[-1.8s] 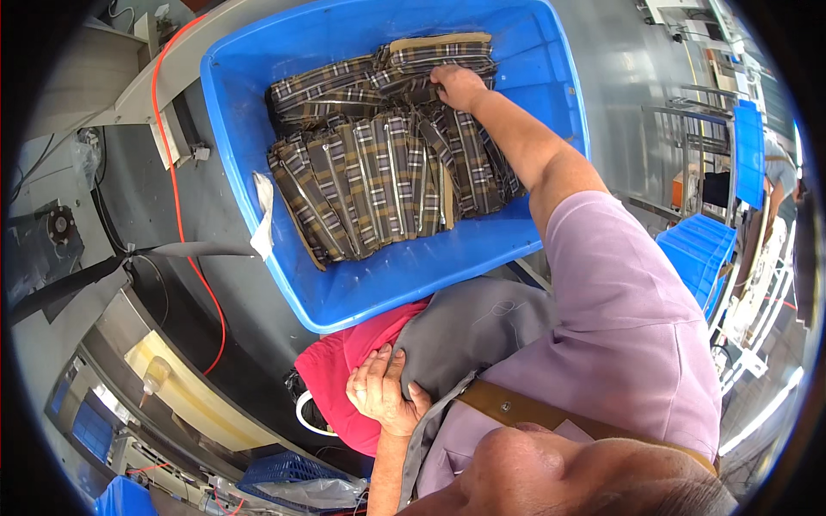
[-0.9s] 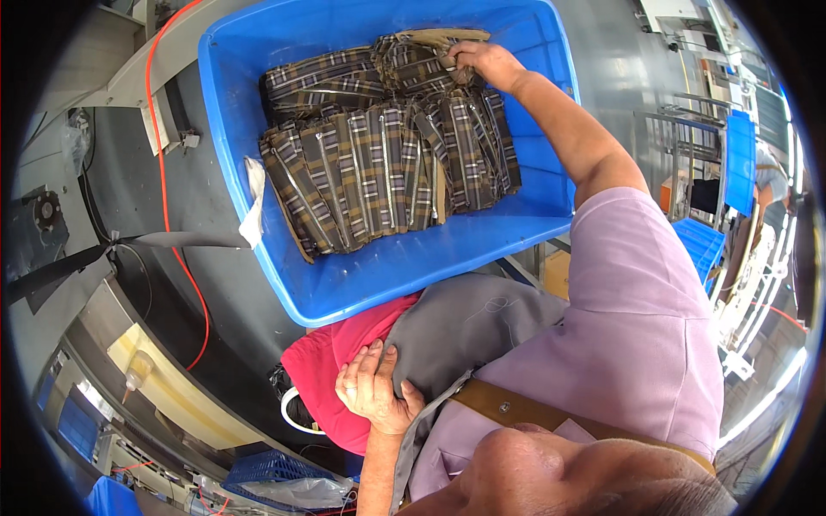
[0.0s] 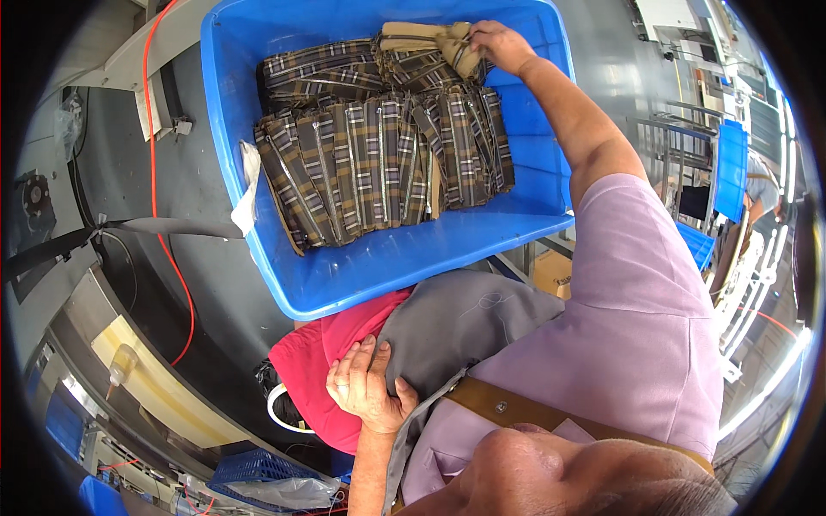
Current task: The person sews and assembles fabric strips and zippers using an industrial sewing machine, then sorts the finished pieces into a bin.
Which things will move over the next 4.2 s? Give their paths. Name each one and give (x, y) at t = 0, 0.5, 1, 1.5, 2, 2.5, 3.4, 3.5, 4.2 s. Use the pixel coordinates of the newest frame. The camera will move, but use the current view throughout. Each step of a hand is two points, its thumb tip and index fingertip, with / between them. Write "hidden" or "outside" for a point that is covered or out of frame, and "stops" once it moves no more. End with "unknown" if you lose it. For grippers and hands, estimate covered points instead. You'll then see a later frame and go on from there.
right hand: (486, 48)/(474, 46) (409, 91)/(388, 86) (460, 59)/(446, 57) (491, 40)/(478, 40) (486, 52)/(477, 39) (488, 42)/(480, 39) (491, 58)/(475, 49) (492, 59)/(474, 50) (484, 54)/(470, 55)

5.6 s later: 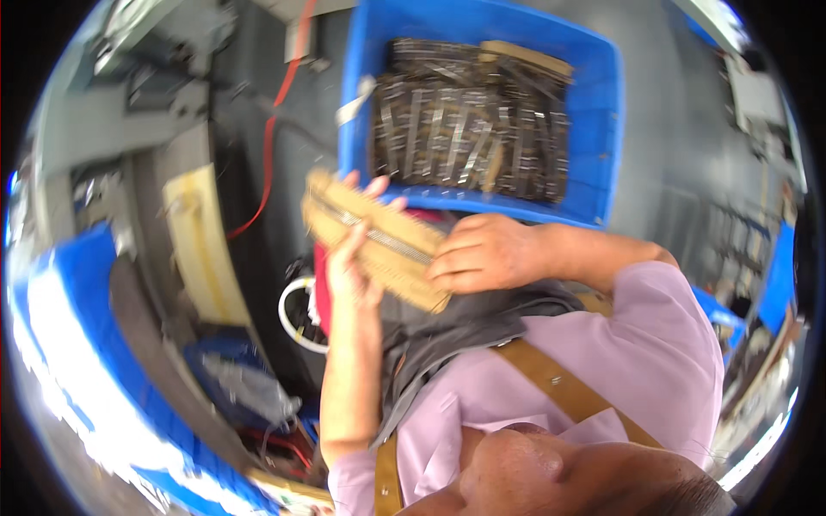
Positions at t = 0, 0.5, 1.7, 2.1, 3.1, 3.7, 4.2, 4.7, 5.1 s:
bunch of tan zipper strips: (377, 240) (376, 298) (376, 472) (357, 474) (332, 510) outside (510, 509) outside outside
tan and plaid zipper strip: hidden hidden (396, 481) (401, 493) (479, 513) outside outside (558, 511) (576, 498)
left hand: (351, 214)/(355, 178) (407, 312)/(381, 276) (388, 488)/(373, 471) (406, 493)/(380, 486) outside outside outside outside (578, 510)/(571, 513)
right hand: (459, 279)/(446, 279) (392, 284)/(394, 263) (373, 465)/(346, 454) (360, 466)/(342, 461) (328, 499)/(313, 496) outside (495, 514)/outside outside (552, 496)/(551, 507)

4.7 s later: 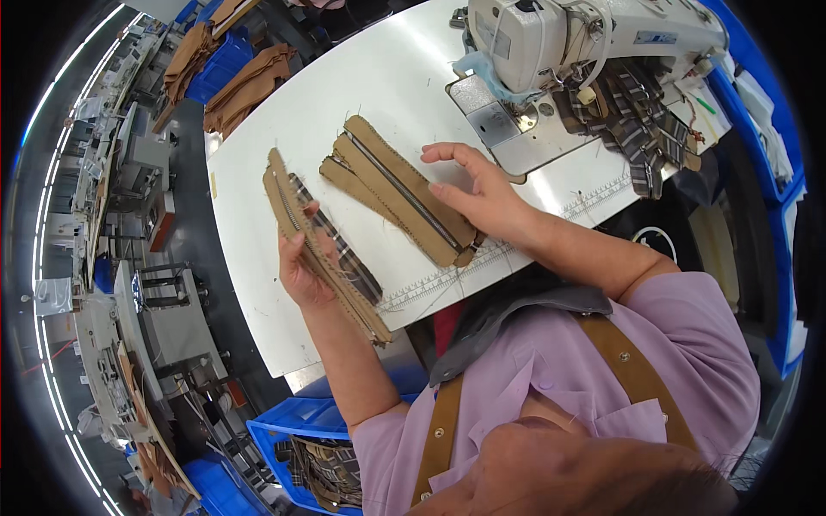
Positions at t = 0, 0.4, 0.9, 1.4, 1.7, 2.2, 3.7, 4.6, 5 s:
tan and plaid zipper strip: (323, 252) (284, 260) (227, 352) (420, 318) (426, 310) (403, 307) (505, 264) (506, 271) (496, 272)
left hand: (301, 235)/(295, 193) (254, 248)/(251, 223) (196, 357)/(178, 337) (407, 303)/(374, 283) (415, 293)/(387, 273) (393, 289)/(364, 271) (517, 258)/(497, 238) (519, 261)/(494, 239) (507, 260)/(482, 239)
right hand: (436, 188)/(428, 161) (418, 315)/(395, 296) (592, 279)/(586, 268) (681, 170)/(678, 160) (680, 124)/(676, 111) (684, 122)/(682, 109) (566, 251)/(572, 238) (552, 269)/(562, 258) (611, 260)/(612, 256)

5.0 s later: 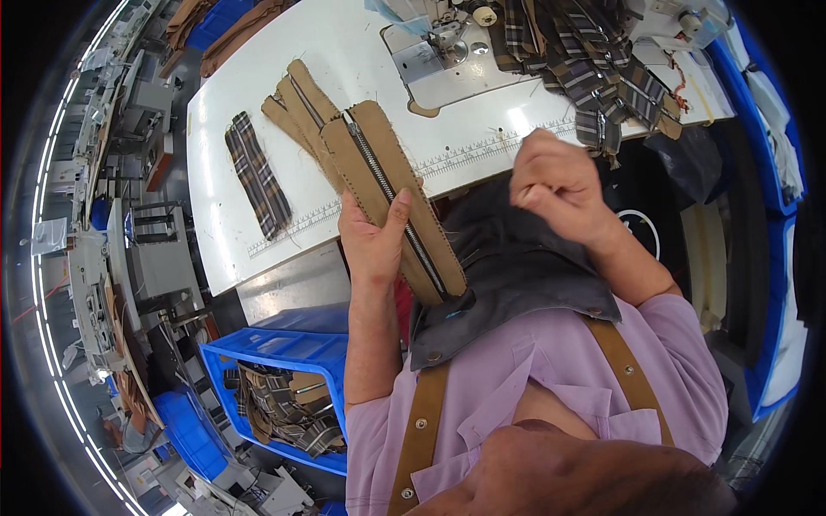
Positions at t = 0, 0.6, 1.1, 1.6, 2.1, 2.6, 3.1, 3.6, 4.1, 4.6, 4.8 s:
tan and plaid zipper strip: (394, 204) (396, 198) (351, 204) (458, 193) (468, 196) (455, 188) (473, 188) (471, 186) (409, 172) (477, 149) (485, 173)
left hand: (405, 192)/(384, 170) (410, 190)/(390, 167) (355, 183)/(332, 166) (461, 197)/(458, 181) (470, 202)/(470, 193) (454, 195)/(452, 192) (468, 199)/(463, 194) (467, 194)/(460, 177) (408, 176)/(407, 164) (478, 179)/(469, 158) (457, 190)/(454, 149)
right hand: (510, 199)/(518, 197) (464, 207)/(467, 204) (495, 223)/(499, 224) (490, 200)/(505, 190) (469, 186)/(485, 177) (656, 173)/(618, 177) (475, 205)/(477, 187) (581, 196)/(578, 197) (613, 213)/(619, 211) (494, 237)/(498, 183) (491, 207)/(500, 197)

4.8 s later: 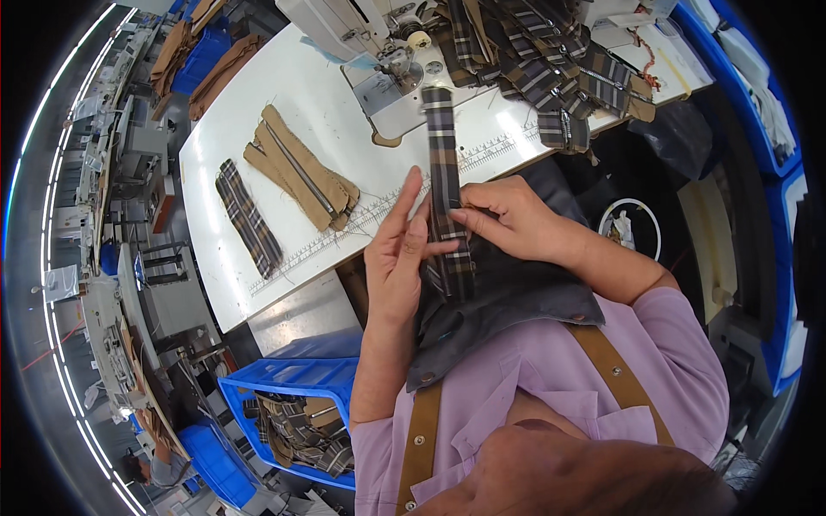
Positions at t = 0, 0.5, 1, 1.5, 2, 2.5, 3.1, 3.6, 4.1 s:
tan and plaid zipper strip: (447, 196) (417, 220) (412, 220) (398, 220) (405, 226) (411, 226) (380, 222) (429, 210) (459, 206)
left hand: (417, 219)/(414, 177) (431, 216)/(419, 196) (420, 212)/(406, 198) (414, 210)/(391, 194) (415, 217)/(383, 194) (422, 218)/(390, 196) (371, 214)/(349, 198) (444, 207)/(421, 186) (465, 226)/(445, 190)
right hand: (457, 228)/(467, 216) (458, 220)/(455, 219) (456, 216)/(456, 205) (473, 209)/(471, 186) (479, 207)/(444, 183) (497, 174)/(463, 149) (684, 156)/(680, 140) (474, 228)/(450, 222) (480, 220)/(465, 203)

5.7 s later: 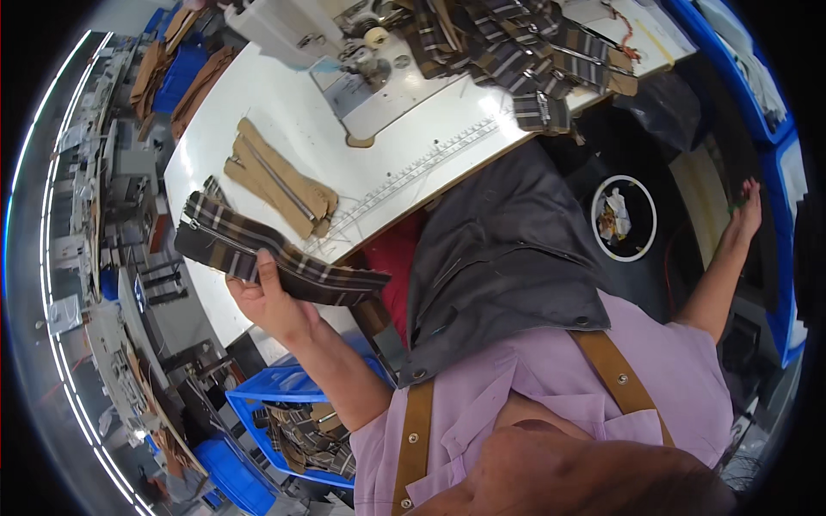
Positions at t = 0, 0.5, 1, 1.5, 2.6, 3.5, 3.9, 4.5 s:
tan and plaid zipper strip: (274, 258) (217, 257) (393, 186) (489, 34) stops
left hand: (267, 250)/(244, 242) (196, 243)/(185, 237) (382, 170)/(371, 130) (475, 36)/(448, 8) (356, 185)/(346, 169) (419, 196)/(419, 180) (313, 201)/(296, 189) (339, 229)/(310, 209)
right hand: (755, 183)/(750, 176) (665, 222)/(677, 209) (641, 221)/(652, 217) (618, 260)/(623, 250) (657, 232)/(668, 212) (675, 207)/(683, 202) (589, 215)/(595, 207) (513, 242)/(515, 228)

